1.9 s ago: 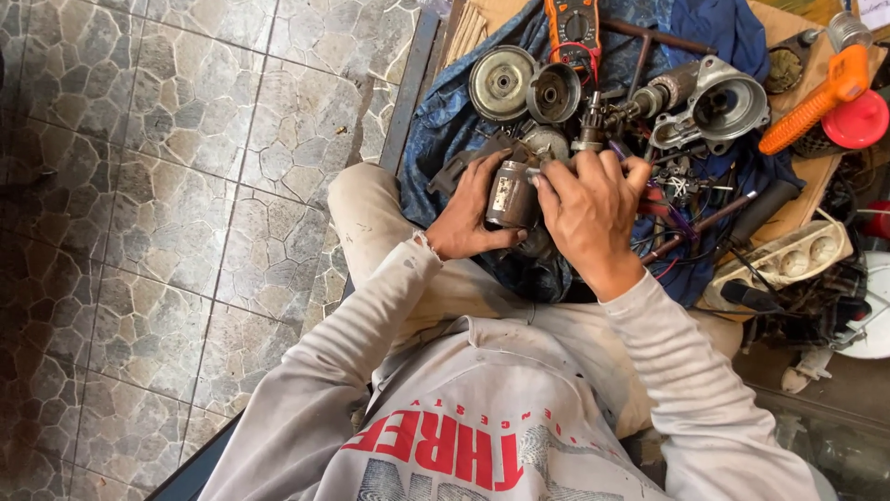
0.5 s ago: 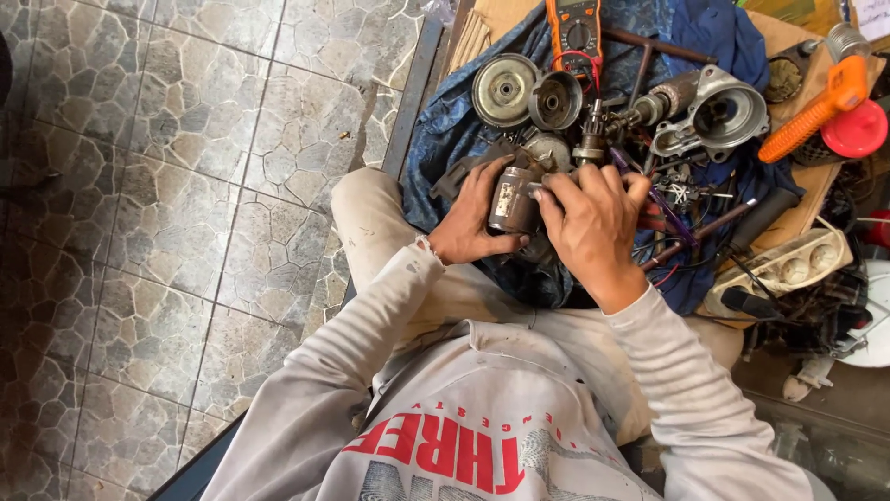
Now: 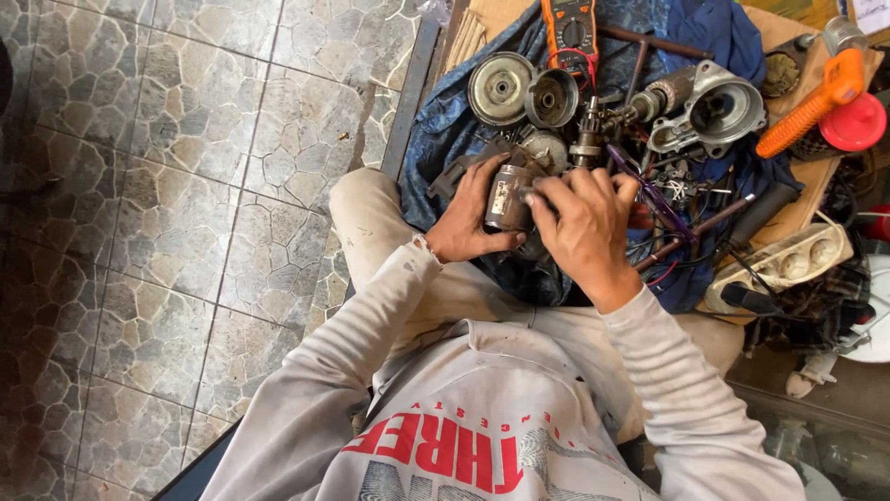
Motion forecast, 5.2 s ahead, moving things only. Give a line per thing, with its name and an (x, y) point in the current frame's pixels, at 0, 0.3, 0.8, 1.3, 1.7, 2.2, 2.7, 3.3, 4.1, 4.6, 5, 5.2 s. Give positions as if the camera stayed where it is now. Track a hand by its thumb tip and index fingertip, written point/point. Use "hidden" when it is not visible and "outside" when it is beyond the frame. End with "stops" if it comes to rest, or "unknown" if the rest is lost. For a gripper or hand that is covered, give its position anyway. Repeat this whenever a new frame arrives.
red utility knife: (590, 206) (585, 200) (594, 208) (555, 235) (556, 239) (550, 246) (547, 241) (549, 234) (542, 252) (546, 244) (552, 242) (543, 251)
left hand: (524, 245)/(506, 155) (523, 246)/(505, 156) (524, 247)/(505, 153) (516, 246)/(506, 157) (515, 250)/(508, 159) (517, 251)/(511, 155) (519, 247)/(511, 151) (520, 249)/(511, 150) (511, 264)/(508, 167) (516, 256)/(508, 161) stops
right hand: (529, 194)/(539, 188) (525, 189)/(535, 185) (567, 210)/(569, 206) (548, 242)/(542, 205) (539, 239)/(533, 215) (529, 245)/(526, 224) (528, 239)/(523, 217) (533, 234)/(529, 213) (525, 252)/(522, 232) (530, 242)/(527, 219) (536, 240)/(531, 219) (526, 248)/(520, 228)

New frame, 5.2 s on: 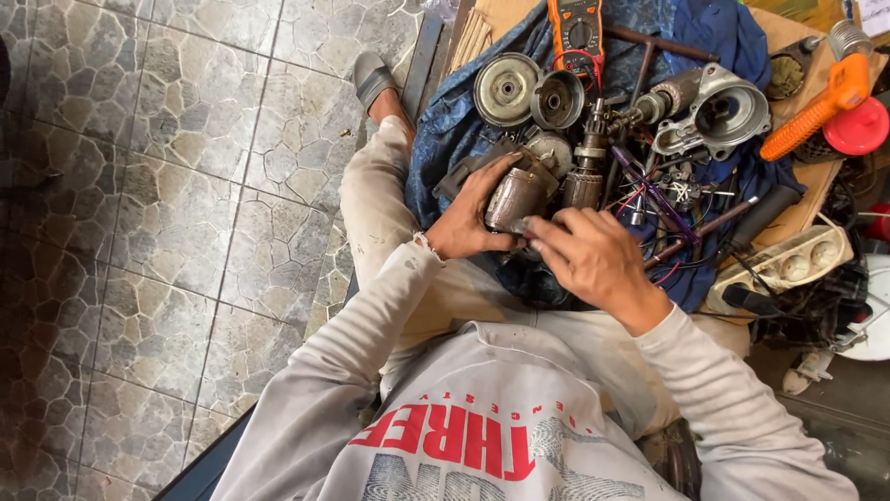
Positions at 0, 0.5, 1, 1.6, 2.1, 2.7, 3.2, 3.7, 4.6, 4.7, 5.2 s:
red utility knife: (553, 245) (566, 217) (568, 214) (569, 213) (568, 213) (570, 210) (559, 238) (552, 247) (568, 233) (568, 233) (572, 220)
right hand: (537, 243)/(530, 222) (557, 218)/(548, 197) (554, 211)/(549, 188) (557, 209)/(553, 186) (556, 212)/(553, 189) (557, 209)/(555, 186) (542, 232)/(536, 212) (534, 244)/(528, 223) (553, 232)/(549, 211) (552, 232)/(546, 210) (558, 220)/(556, 197)

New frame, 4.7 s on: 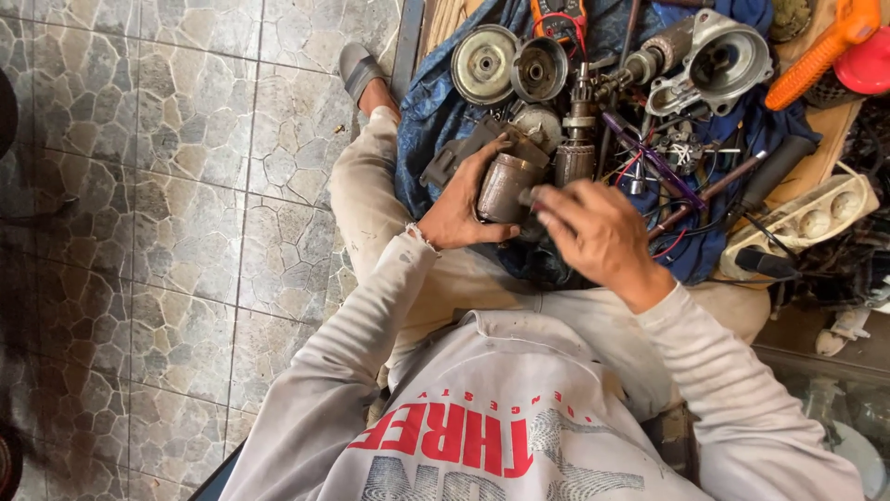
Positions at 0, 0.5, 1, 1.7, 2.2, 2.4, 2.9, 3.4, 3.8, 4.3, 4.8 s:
right hand: (542, 217)/(535, 195) (548, 204)/(545, 180) (540, 219)/(536, 196) (534, 225)/(525, 202) (545, 214)/(541, 188) (546, 214)/(538, 190) (533, 231)/(527, 210) (535, 230)/(523, 210) (541, 212)/(537, 188) (531, 226)/(522, 204) (537, 218)/(529, 194)

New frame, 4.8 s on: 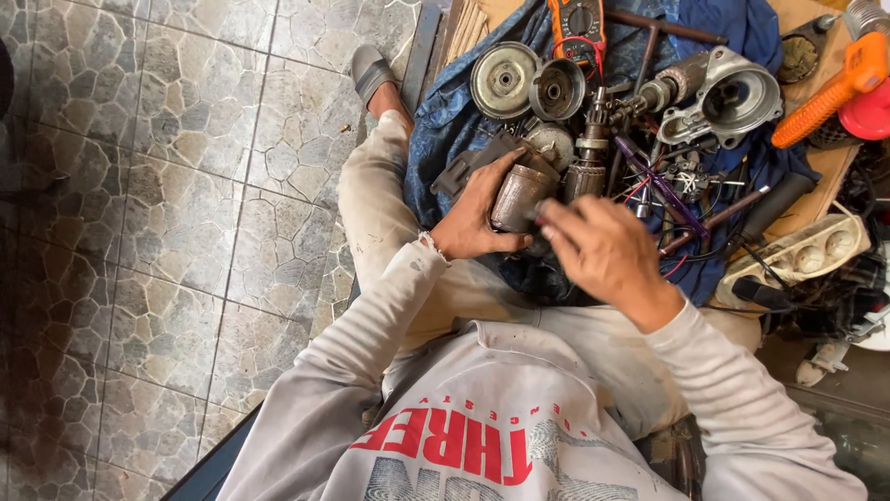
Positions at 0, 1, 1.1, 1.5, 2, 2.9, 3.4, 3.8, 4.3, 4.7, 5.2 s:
cylindrical metal motor housing: (521, 199) (520, 202) (522, 201) (523, 202) (522, 201) (522, 202) (519, 199) (514, 199) (515, 196) (503, 188) (501, 196)
red utility knife: (563, 232) (565, 228) (565, 225) (554, 249) (567, 228) (556, 247) (579, 240) (567, 253) (562, 247) (543, 235) (525, 217)
left hand: (529, 250)/(521, 152) (527, 252)/(519, 156) (529, 251)/(518, 154) (526, 250)/(520, 156) (529, 252)/(521, 155) (527, 251)/(521, 155) (527, 248)/(516, 143) (524, 246)/(514, 152) (522, 241)/(510, 152) (507, 215)/(496, 166) (512, 200)/(542, 202)
right hand: (550, 231)/(544, 208) (556, 231)/(551, 205) (556, 227)/(550, 202) (541, 247)/(532, 224) (556, 227)/(552, 205) (542, 246)/(533, 223) (585, 238)/(569, 199) (581, 242)/(565, 210) (568, 231)/(572, 194) (550, 221)/(562, 198) (517, 212)/(543, 200)

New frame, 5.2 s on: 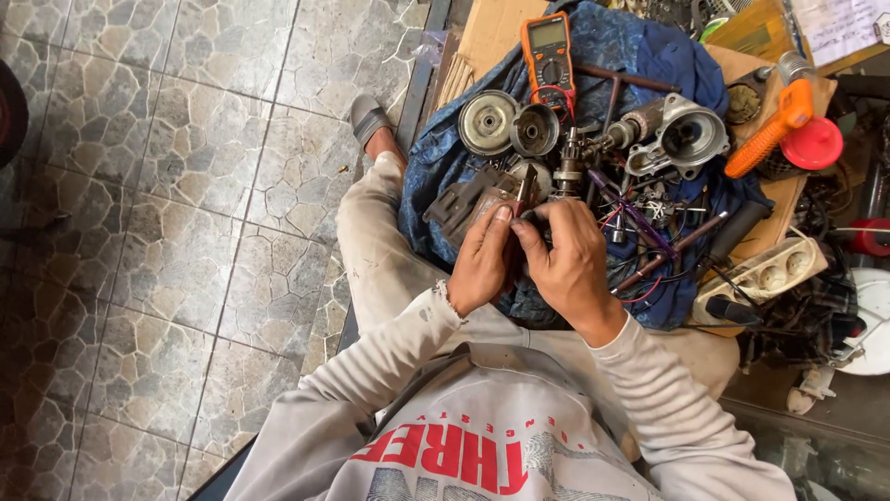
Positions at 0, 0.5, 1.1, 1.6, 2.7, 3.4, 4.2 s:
red utility knife: (517, 230) (522, 229) (522, 233) (528, 232) (530, 234) (531, 233) (540, 236)
left hand: (505, 214)/(532, 217) (517, 221)/(536, 221) (514, 223)/(543, 204) (524, 235)/(542, 204) (533, 232)/(547, 206) (536, 232)/(549, 210) (535, 247)/(540, 200)
right hand: (509, 224)/(533, 215) (526, 222)/(531, 199) (531, 235)/(537, 208) (543, 228)/(543, 204) (548, 227)/(549, 212) (550, 228)/(548, 209) (552, 209)/(559, 229)

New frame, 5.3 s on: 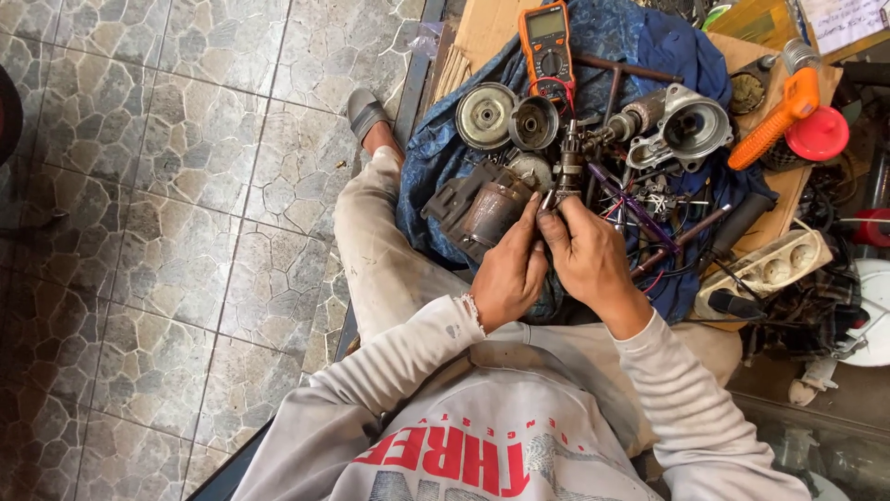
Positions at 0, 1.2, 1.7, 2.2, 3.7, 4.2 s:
cylindrical metal motor housing: (491, 214) (508, 213) (518, 218) (512, 210) (509, 216) (508, 217)
red utility knife: (540, 234) (577, 242) (561, 264) (557, 256) (562, 237) (562, 241)
left hand: (537, 247)/(538, 193) (513, 262)/(484, 163) (530, 274)/(515, 175) (524, 254)/(499, 176) (520, 265)/(507, 175) (517, 268)/(505, 179)
right hand: (541, 214)/(551, 223) (571, 235)/(580, 224) (546, 267)/(544, 238) (540, 259)/(532, 234) (546, 243)/(539, 214) (548, 243)/(538, 214)

